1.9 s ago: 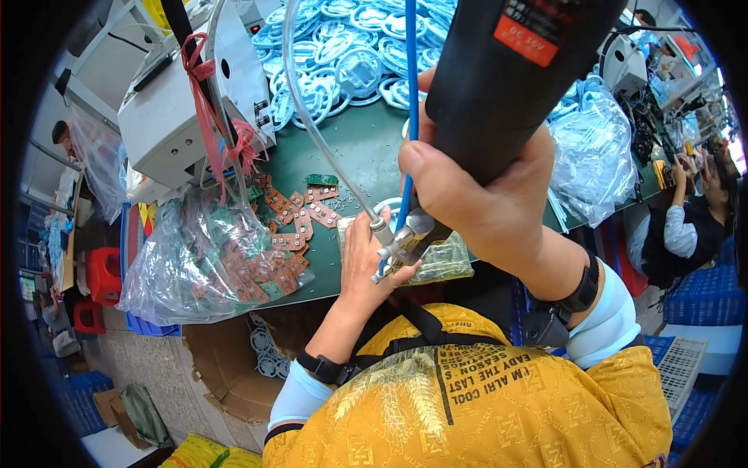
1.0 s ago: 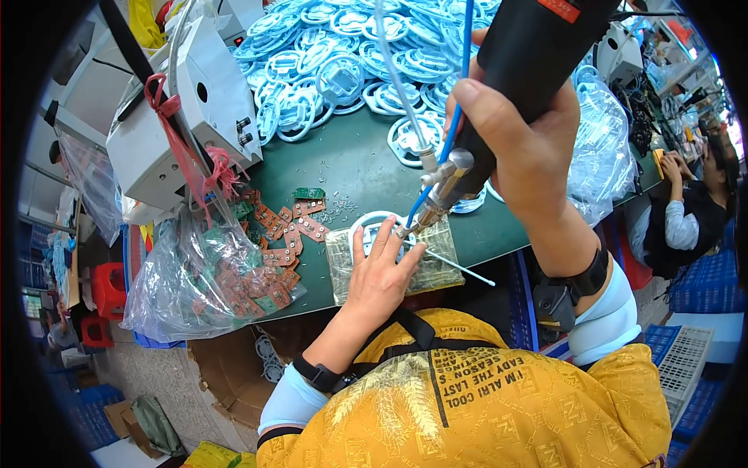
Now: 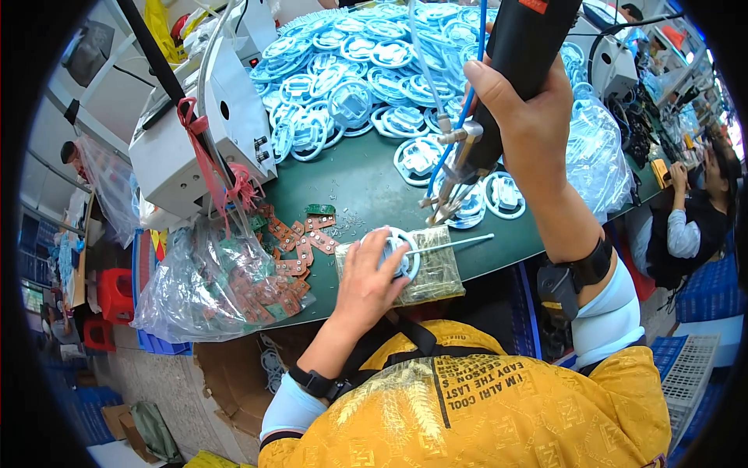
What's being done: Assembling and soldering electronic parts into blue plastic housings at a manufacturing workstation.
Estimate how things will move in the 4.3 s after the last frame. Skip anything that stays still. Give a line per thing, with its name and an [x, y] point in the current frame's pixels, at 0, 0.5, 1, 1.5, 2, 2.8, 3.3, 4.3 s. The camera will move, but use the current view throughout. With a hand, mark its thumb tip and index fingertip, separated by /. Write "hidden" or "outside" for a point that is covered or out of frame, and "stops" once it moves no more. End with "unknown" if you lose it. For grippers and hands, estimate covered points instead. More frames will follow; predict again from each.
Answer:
black electric screwdriver: [518, 64] [516, 56] [517, 47] stops
blue wheel assembly with rod: [393, 254] [368, 249] [385, 254] [407, 249] [405, 228] [410, 203] [380, 201] [395, 196]
left hand: [405, 281]/[407, 247] [369, 275]/[355, 235] [382, 279]/[365, 240] [402, 272]/[387, 239] [377, 216]/[411, 241] [430, 228]/[421, 196] [387, 234]/[372, 204] [405, 219]/[387, 178]
right hand: [467, 68]/[486, 39] [490, 91]/[511, 56] [417, 249]/[432, 241] [416, 249]/[423, 247] [437, 261]/[435, 244] [427, 230]/[443, 223] [412, 228]/[410, 192] [415, 222]/[420, 203]

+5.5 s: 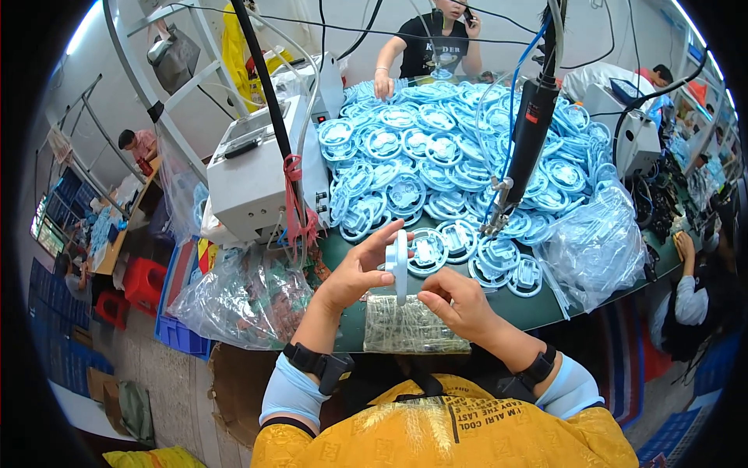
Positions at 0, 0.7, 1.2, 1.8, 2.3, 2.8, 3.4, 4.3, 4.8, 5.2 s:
blue wheel assembly with rod: [400, 264] [301, 396] hidden hidden hidden hidden hidden hidden hidden hidden
blue wheel housing base: [425, 250] [423, 251] [420, 279] [434, 315] [430, 316] [429, 312] [428, 312] [427, 315] stops
brown circuit board: hidden hidden hidden [378, 286] [380, 326] [423, 313] [422, 311] [423, 319] stops
thin blue plastic rod: hidden hidden hidden hidden hidden hidden hidden [547, 277] [464, 316] [464, 316]
left hand: [395, 280]/[403, 222] [317, 410]/[297, 384] [340, 332]/[340, 322] [373, 293]/[371, 288] [380, 332]/[379, 325] [419, 319]/[422, 310] [422, 319]/[426, 310] [427, 350]/[423, 313] stops
right hand: [419, 297]/[429, 292] [438, 276]/[433, 255] [443, 292]/[435, 281] [455, 340]/[448, 326] [464, 335]/[452, 320] [455, 337]/[446, 323] [457, 334]/[450, 320] [545, 301]/[546, 296] [480, 318]/[478, 315] [480, 317]/[478, 312]

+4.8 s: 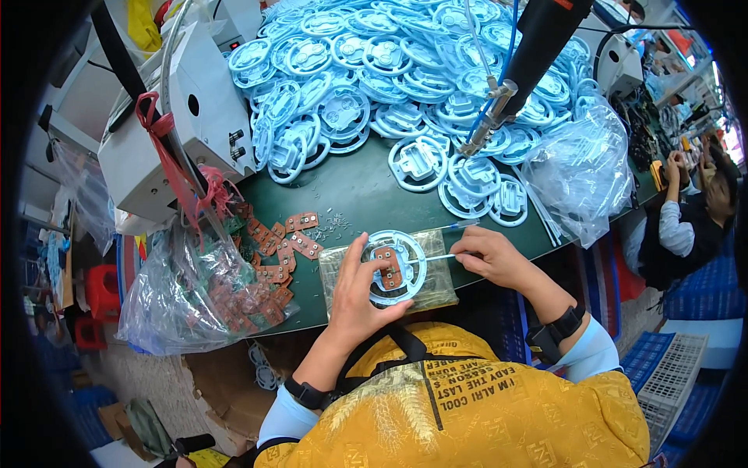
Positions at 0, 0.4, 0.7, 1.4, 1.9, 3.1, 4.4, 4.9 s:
black electric screwdriver: [533, 56] [533, 56] [533, 56] [536, 84] [516, 108] [477, 82] [497, 128] [531, 114]
blue wheel housing base: [393, 267] [395, 269] [396, 267] [396, 268] [396, 266] [398, 269] [389, 252] [393, 253]
brown circuit board: [388, 268] [390, 270] [392, 268] [391, 268] [393, 268] [395, 270] [386, 246] [390, 250]
thin blue plastic rod: [441, 257] [441, 257] [441, 255] [460, 248] [462, 247] [460, 254] hidden hidden
right hand: [461, 258]/[458, 253] [461, 256]/[456, 251] [460, 252]/[458, 245] [502, 83]/[478, 17] [440, 134]/[435, 60] [394, 114]/[402, 59] [405, 196]/[415, 111] [427, 162]/[437, 82]

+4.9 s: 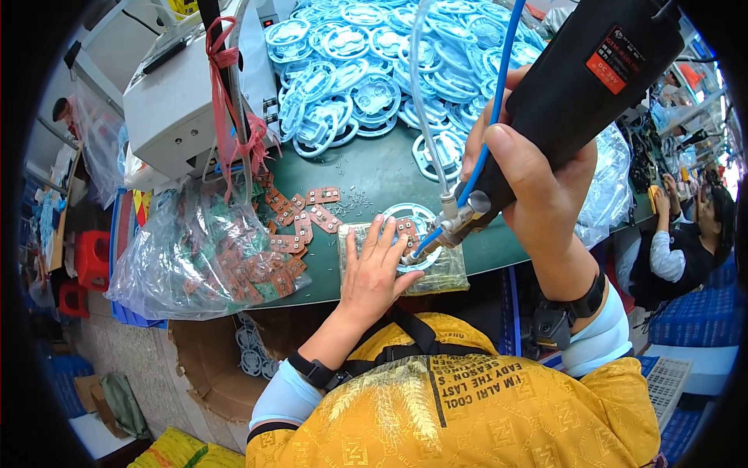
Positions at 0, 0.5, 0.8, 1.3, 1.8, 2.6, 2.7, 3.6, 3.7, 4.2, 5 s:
black electric screwdriver: [561, 111] [543, 111] [530, 101] [567, 67] [580, 63] stops
blue wheel housing base: [409, 236] [408, 237] [407, 234] [403, 232] [394, 242] [399, 252] stops
brown circuit board: [407, 233] [405, 233] [405, 232] [400, 231] [392, 238] [397, 240] [397, 242] hidden hidden hidden hidden
thin blue plastic rod: hidden hidden hidden [495, 215] [455, 203] hidden hidden [433, 230] [432, 229] [433, 226] [483, 210]
blue wheel housing cover: [374, 99] [374, 99] [374, 99] [374, 99] [378, 103] [419, 243] [420, 245] [403, 251] stops
left hand: [416, 276]/[404, 234] [415, 276]/[403, 239] [415, 273]/[404, 236] [406, 247]/[402, 227] [396, 255]/[376, 217] [385, 261]/[374, 233] [385, 261]/[374, 234] [377, 256]/[385, 235] [377, 258]/[385, 236] [378, 257]/[384, 237] [376, 256]/[377, 245]
right hand: [492, 127]/[501, 71] [477, 126]/[487, 76] [462, 141]/[480, 91] [541, 68]/[568, 49] [392, 113]/[382, 93] [435, 220]/[454, 231] [435, 223]/[454, 235] [419, 288]/[397, 217] [418, 289]/[397, 217] [416, 290]/[396, 218] [501, 179]/[511, 166]

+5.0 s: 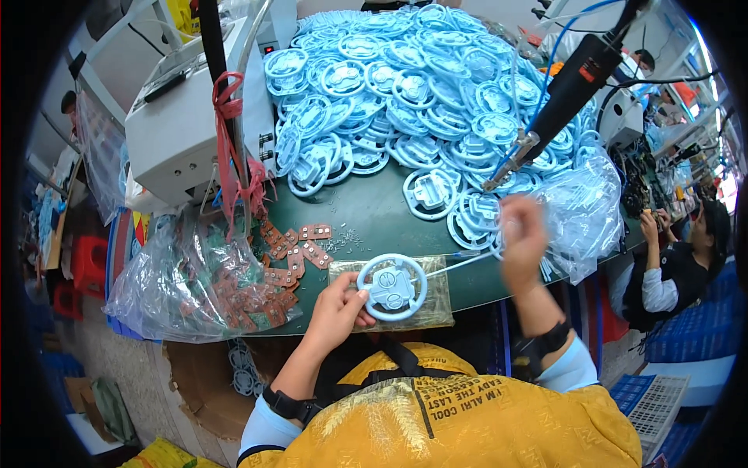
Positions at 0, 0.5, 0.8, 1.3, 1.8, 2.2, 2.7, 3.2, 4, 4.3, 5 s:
black electric screwdriver: [565, 103] [555, 106] [560, 138] [519, 119] [452, 113] [512, 129] [485, 123] [464, 112] [513, 145] [506, 148] [524, 160]
blue wheel housing base: [392, 290] [385, 282] [385, 283] [388, 284] [390, 289] [400, 298] stops
thin blue plastic rod: [457, 266] [444, 282] [432, 288] [437, 273] [419, 264] [423, 274] [430, 273] [469, 277] [478, 292] [471, 290] [479, 288]
blue wheel housing cover: [392, 285] [385, 285] [385, 286] [388, 287] [390, 292] [400, 302] stops
left hand: [364, 292]/[366, 281] [360, 309]/[365, 292] [366, 292]/[366, 275] [384, 309]/[354, 259] [385, 315]/[357, 259] [361, 280]/[357, 255] [398, 324]/[370, 254] [394, 319]/[382, 262] [408, 323]/[404, 271] [409, 323]/[405, 272] [413, 317]/[409, 262]
right hand: [487, 221]/[498, 207] [517, 117]/[515, 83] [524, 126]/[519, 68] [459, 122]/[475, 78] [397, 128]/[411, 86] [491, 90]/[478, 51] [429, 137]/[441, 90] [398, 147]/[410, 117] [460, 154]/[481, 108] [449, 159]/[471, 114] [472, 160]/[490, 118]

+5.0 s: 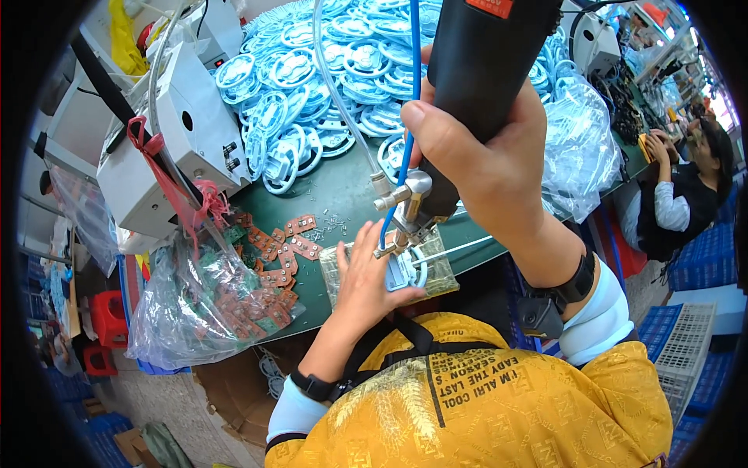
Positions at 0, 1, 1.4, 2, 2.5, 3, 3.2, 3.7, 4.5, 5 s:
black electric screwdriver: [471, 94] [453, 79] [430, 87] [497, 92] [466, 117] [426, 125] [414, 157] [411, 162] [299, 127] [288, 135]
blue wheel housing base: [401, 268] [397, 271] [399, 270] [384, 259] [383, 260] [381, 264] [379, 256] [380, 257] [388, 264] [390, 262]
thin blue plastic rod: [456, 249] [440, 235] [428, 238] [445, 245] [432, 253] [423, 260] [417, 260] [402, 261] [379, 261] [370, 260]
blue wheel housing cover: [401, 270] [398, 273] [399, 272] [384, 261] [383, 262] [382, 266] [380, 258] [380, 259] [389, 266] [391, 264]
left hand: [416, 288]/[399, 233] [410, 301]/[393, 240] [412, 303]/[390, 246] [393, 292]/[366, 234] [397, 290]/[351, 233] [394, 293]/[340, 241] [397, 296]/[345, 242] [397, 298]/[349, 244] [394, 299]/[356, 250] [394, 296]/[357, 257]
right hand: [410, 109]/[422, 59] [401, 82]/[409, 39] [371, 115]/[381, 69] [406, 101]/[419, 41] [384, 158]/[394, 103] [338, 179]/[347, 88] [338, 213]/[340, 136] [342, 220]/[340, 152] [251, 166]/[259, 102] [243, 173]/[253, 122]

